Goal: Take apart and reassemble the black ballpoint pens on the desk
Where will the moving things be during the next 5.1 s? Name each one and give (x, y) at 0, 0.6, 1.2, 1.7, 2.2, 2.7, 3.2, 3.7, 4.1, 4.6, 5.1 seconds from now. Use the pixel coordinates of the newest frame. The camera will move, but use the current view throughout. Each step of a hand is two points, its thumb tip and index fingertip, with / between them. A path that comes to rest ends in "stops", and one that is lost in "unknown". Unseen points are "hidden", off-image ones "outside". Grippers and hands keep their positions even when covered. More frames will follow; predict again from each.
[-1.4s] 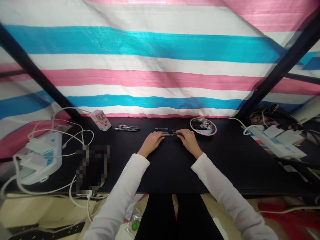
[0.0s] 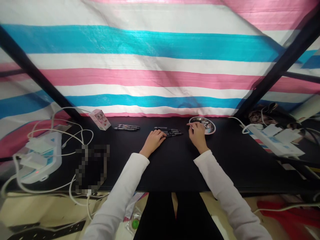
black ballpoint pen: (125, 129) (125, 129) (125, 129) (122, 133) (134, 135) (168, 136) (169, 137) (168, 137) (168, 137) (168, 136) (170, 135)
left hand: (165, 137)/(165, 137) (164, 136)/(165, 135) (132, 131)/(134, 125) (134, 131)/(134, 129) (144, 130)/(144, 129) (172, 138)/(170, 135) (167, 138)/(168, 136) (166, 137)/(166, 142) (165, 137)/(165, 139) (165, 136)/(165, 135) (163, 136)/(163, 135)
right hand: (190, 128)/(187, 125) (178, 132)/(174, 131) (178, 134)/(174, 132) (179, 134)/(175, 132) (179, 133)/(174, 132) (176, 133)/(175, 136) (174, 135)/(176, 140) (173, 138)/(173, 136) (174, 137)/(174, 138) (176, 137)/(175, 135) (183, 133)/(180, 132)

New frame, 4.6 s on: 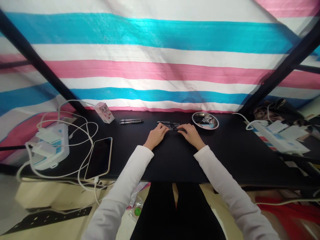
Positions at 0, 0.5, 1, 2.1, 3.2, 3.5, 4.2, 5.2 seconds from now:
black ballpoint pen: (130, 123) (130, 123) (130, 123) (130, 123) (130, 123) (131, 123) (173, 130) (173, 132)
left hand: (168, 130)/(168, 129) (165, 130)/(166, 129) (166, 127)/(168, 126) (164, 127)/(165, 128) (161, 126)/(163, 123) (135, 125)/(135, 120) (172, 133)/(174, 130) (170, 134)/(170, 133)
right hand: (179, 131)/(178, 129) (185, 127)/(183, 126) (180, 130)/(178, 129) (178, 131)/(176, 129) (187, 125)/(184, 122) (178, 132)/(173, 131) (177, 130)/(175, 131) (176, 132)/(175, 132)

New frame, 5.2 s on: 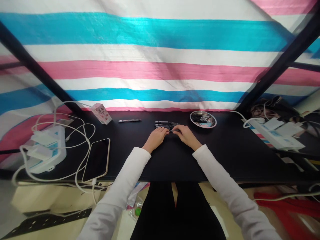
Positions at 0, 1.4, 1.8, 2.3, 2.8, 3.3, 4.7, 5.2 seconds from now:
left hand: (168, 133)/(169, 132) (165, 134)/(169, 131) (168, 132)/(169, 130) (166, 128)/(169, 127) (161, 129)/(162, 130) (162, 130)/(162, 131) (167, 134)/(167, 132) (135, 139)/(128, 134)
right hand: (174, 132)/(173, 131) (183, 127)/(182, 124) (181, 128)/(180, 125) (177, 131)/(176, 129) (180, 128)/(178, 126) (175, 132)/(174, 127) (184, 133)/(184, 135) (176, 139)/(179, 138)

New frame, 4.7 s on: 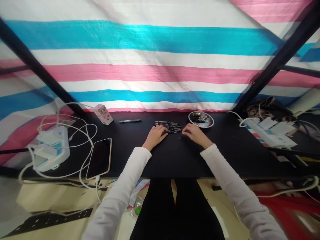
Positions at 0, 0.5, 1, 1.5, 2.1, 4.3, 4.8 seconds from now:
black ballpoint pen: (130, 121) (130, 121) (130, 121) (130, 121) (130, 121) (182, 128) (181, 128)
left hand: (166, 134)/(167, 132) (136, 138)/(129, 134) (111, 148)/(91, 151) (111, 147)/(92, 148) (97, 151)/(96, 148) (101, 152)/(97, 147) unknown
right hand: (182, 133)/(183, 134) (175, 138)/(178, 137) (175, 135)/(176, 136) (208, 121)/(211, 122) (141, 125)/(140, 118) (186, 131)/(185, 130) (186, 131)/(184, 130)

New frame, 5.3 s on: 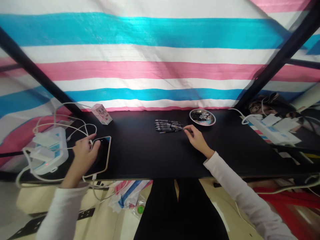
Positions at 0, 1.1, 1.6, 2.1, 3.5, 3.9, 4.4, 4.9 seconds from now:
black ballpoint pen: (182, 128) (174, 132) (174, 132) (175, 132) (175, 130) (175, 129) (175, 130) (172, 131)
left hand: (99, 141)/(96, 136) (171, 134)/(170, 134) (170, 133)/(169, 133) (169, 133)/(169, 133) (164, 130)/(164, 132) (165, 131)/(165, 132) (166, 134)/(167, 132) (165, 130)/(168, 130)
right hand: (185, 131)/(183, 130) (177, 135)/(176, 133) (178, 135)/(179, 131) (181, 131)/(180, 135) (185, 130)/(184, 128) (186, 128)/(185, 126) (183, 130)/(182, 128) (181, 132)/(179, 131)

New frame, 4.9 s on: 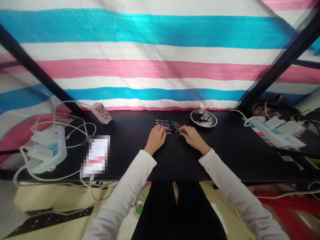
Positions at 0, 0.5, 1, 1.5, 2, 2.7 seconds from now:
right hand: (181, 133)/(179, 132) (180, 133)/(178, 131) (186, 129)/(184, 127) (179, 135)/(178, 132) (179, 133)/(178, 134) (204, 120)/(205, 119)

